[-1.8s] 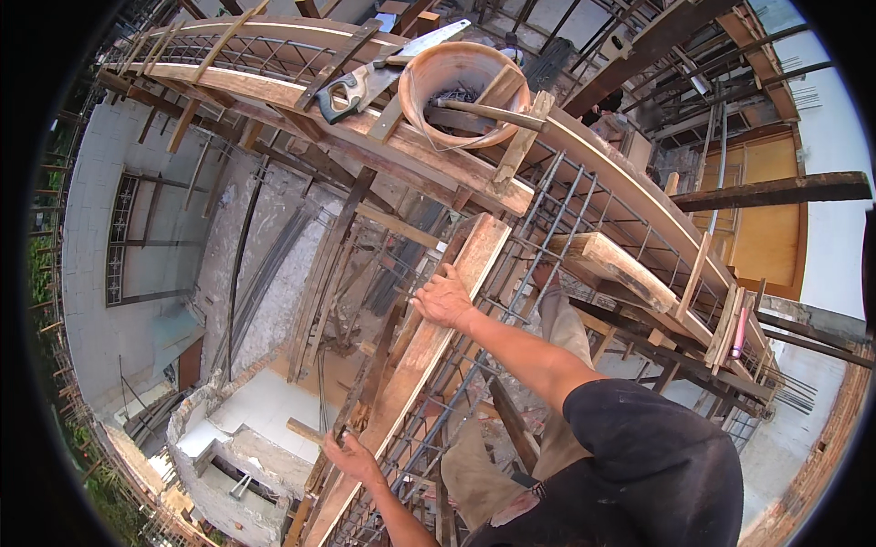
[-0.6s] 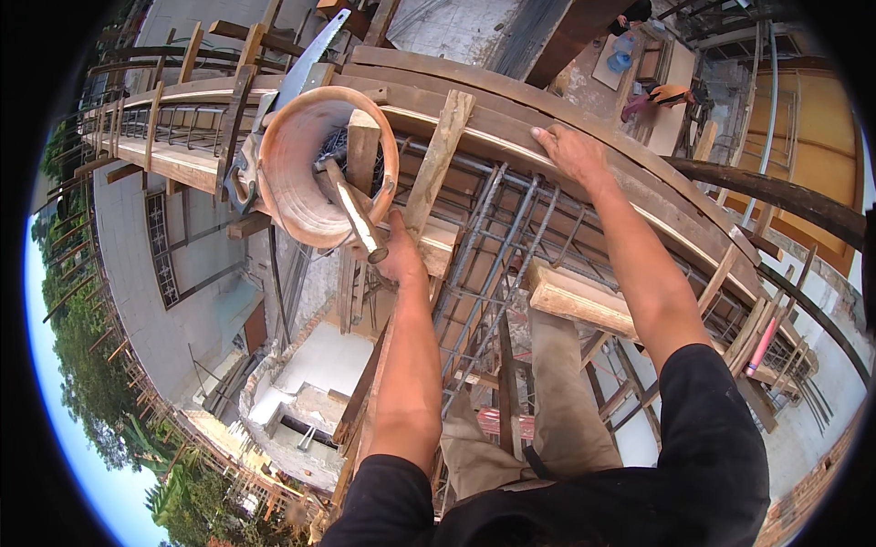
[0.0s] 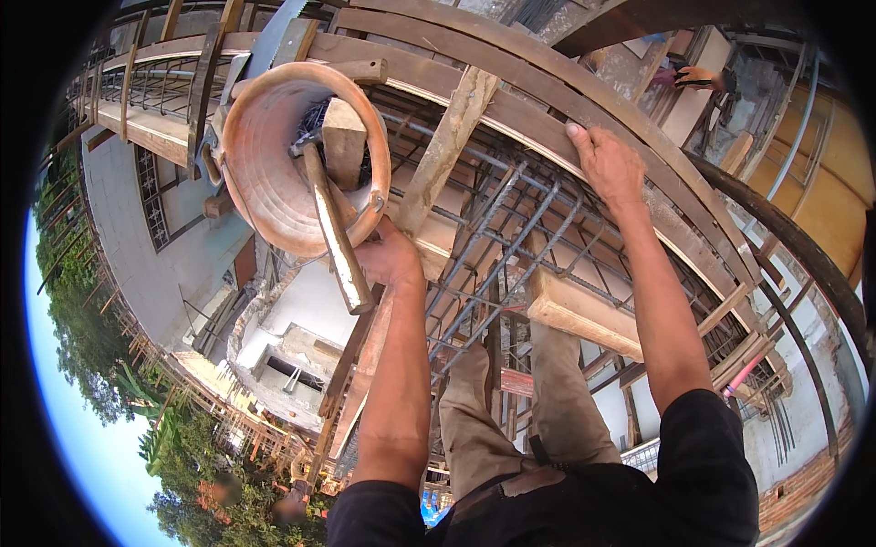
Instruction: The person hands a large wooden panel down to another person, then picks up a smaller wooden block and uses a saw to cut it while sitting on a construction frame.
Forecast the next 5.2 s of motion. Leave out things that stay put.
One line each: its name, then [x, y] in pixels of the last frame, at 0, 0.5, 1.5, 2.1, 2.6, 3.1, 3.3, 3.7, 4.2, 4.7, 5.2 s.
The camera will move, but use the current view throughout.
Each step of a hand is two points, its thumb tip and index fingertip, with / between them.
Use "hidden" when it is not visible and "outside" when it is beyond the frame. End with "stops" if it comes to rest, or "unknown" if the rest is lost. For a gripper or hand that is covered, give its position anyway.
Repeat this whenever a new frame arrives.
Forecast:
long wooden formwork panel: [360, 369] [360, 369] [360, 369] [360, 369] [360, 369] [360, 369] [360, 369] [360, 369] [360, 369] [361, 395] [374, 363]
left hand: [378, 216]/[341, 234] [391, 212]/[371, 226] [407, 222]/[399, 232] [417, 228]/[396, 235] [421, 205]/[382, 236] [390, 314]/[385, 304] [466, 344]/[461, 338] [545, 345]/[527, 341] [535, 339]/[522, 335] [535, 341]/[524, 337] [431, 330]/[384, 344]
right hand: [568, 127]/[586, 142] [563, 103]/[579, 124] [574, 112]/[584, 127] [586, 112]/[593, 126] [586, 99]/[600, 119] [581, 78]/[595, 95] [562, 78]/[580, 91] [566, 68]/[582, 76] [566, 66]/[582, 51] [422, 306]/[367, 286] [389, 298]/[396, 254]

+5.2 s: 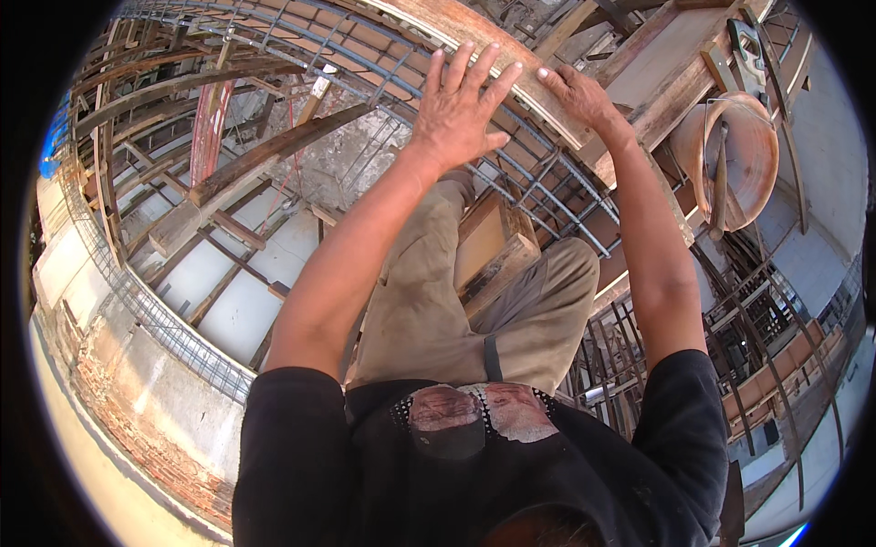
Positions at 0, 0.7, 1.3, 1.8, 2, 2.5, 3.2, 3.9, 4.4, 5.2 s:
long wooden formwork panel: [427, 14] [507, 74] [514, 80] [532, 84] [535, 88] [533, 88] outside outside stops
left hand: [504, 125]/[517, 68] [478, 68]/[509, 47] [488, 72]/[511, 53] [498, 73]/[527, 54] [493, 79]/[525, 56] [498, 77]/[526, 60] [479, 68]/[532, 39] [432, 229]/[428, 182] [434, 220]/[423, 182] [446, 224]/[433, 184]
right hand: [536, 72]/[558, 84] [534, 73]/[546, 77] [541, 81]/[548, 84] [558, 84]/[564, 85] [555, 88]/[569, 92] [560, 90]/[573, 88] [545, 243]/[567, 233] [542, 232]/[561, 224] [546, 234]/[565, 218] [549, 244]/[577, 225]

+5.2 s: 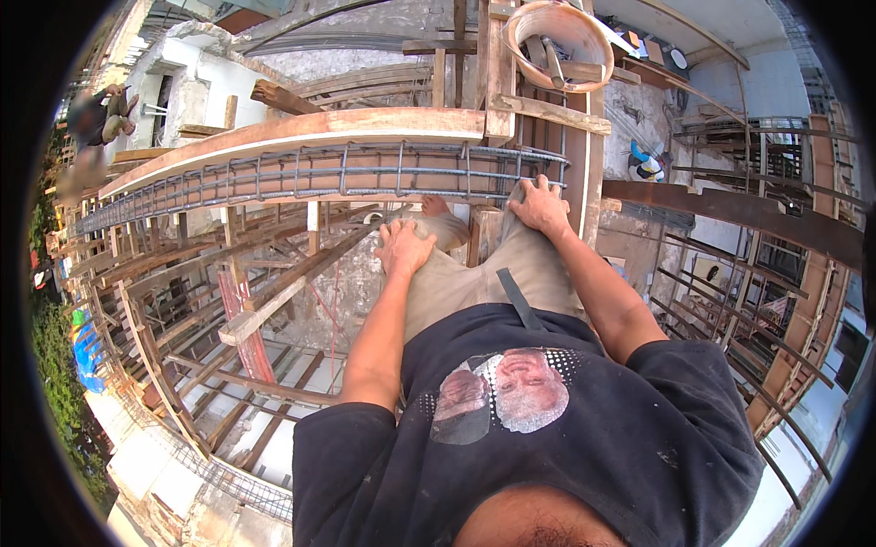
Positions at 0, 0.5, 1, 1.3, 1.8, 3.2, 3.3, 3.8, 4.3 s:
left hand: [433, 239]/[411, 222] [427, 237]/[410, 223] [422, 236]/[407, 222] [421, 236]/[407, 221] [420, 236]/[406, 221] [452, 190]/[425, 170] [459, 185]/[433, 170] [464, 189]/[451, 192] [463, 202]/[456, 197]
right hand: [511, 205]/[523, 182] [508, 204]/[520, 183] [504, 202]/[517, 181] [505, 201]/[516, 183] [507, 201]/[517, 183] [569, 166]/[601, 167] [571, 170]/[603, 170] [568, 181]/[599, 179] [563, 184]/[595, 178]

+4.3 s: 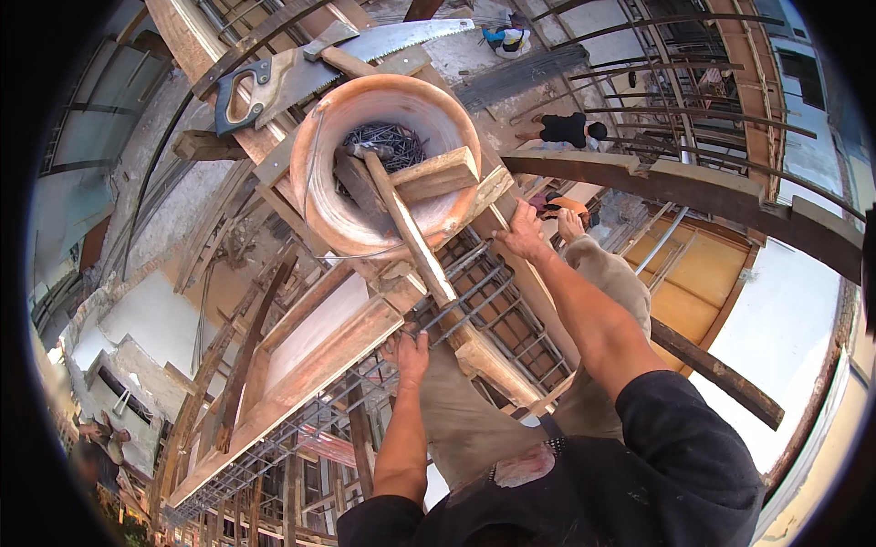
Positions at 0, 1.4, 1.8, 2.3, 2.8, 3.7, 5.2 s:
left hand: [425, 333]/[413, 325] [409, 308]/[388, 308] [395, 301]/[372, 302] [363, 319]/[349, 328] [366, 316]/[346, 320] [372, 312]/[370, 305] [392, 289]/[388, 290]
right hand: [491, 236]/[515, 198] [480, 225]/[501, 177] [531, 263]/[534, 225] [522, 268]/[524, 236] [518, 264]/[517, 238] [514, 258]/[508, 237] [512, 255]/[507, 234]

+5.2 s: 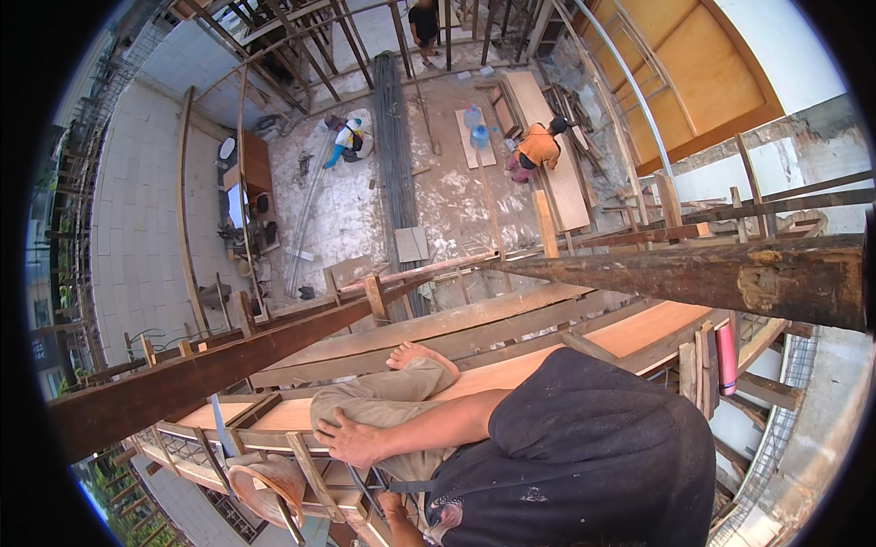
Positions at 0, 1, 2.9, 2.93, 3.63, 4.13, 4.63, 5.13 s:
left hand: [394, 480]/[397, 480] [401, 486]/[392, 481] [395, 486]/[396, 486] [395, 486]/[395, 485] [394, 481]/[393, 479] [385, 464]/[383, 461] [366, 450]/[363, 447] [341, 448]/[338, 444]
right hand: [350, 459]/[338, 448] [349, 459]/[338, 448] [346, 471]/[329, 459] [344, 463]/[328, 450] [521, 394]/[532, 390] [518, 391]/[527, 388] stops

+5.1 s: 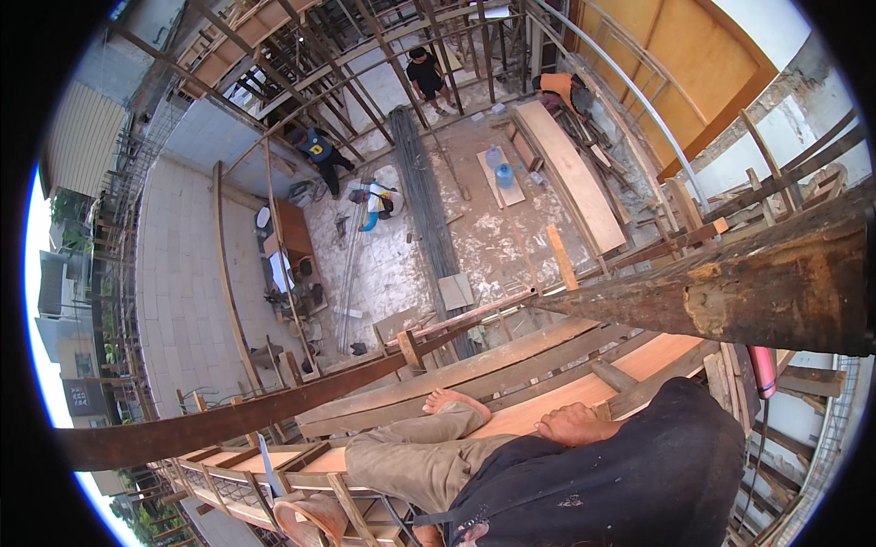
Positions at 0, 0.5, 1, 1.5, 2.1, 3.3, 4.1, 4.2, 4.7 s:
left hand: [378, 484]/[376, 482] [311, 495]/[309, 490] [351, 486]/[348, 483] [293, 494]/[293, 486] [154, 449]/[153, 405] [158, 414]/[163, 398] [159, 414]/[162, 402] [160, 415]/[157, 403] [168, 410]/[163, 407]
right hand: [546, 430]/[550, 424] [543, 431]/[550, 425] [543, 431]/[551, 425] [541, 429]/[551, 425] [534, 427]/[543, 417] [528, 427]/[533, 417] [528, 423]/[531, 413] [529, 422]/[532, 411] [538, 392]/[542, 397]

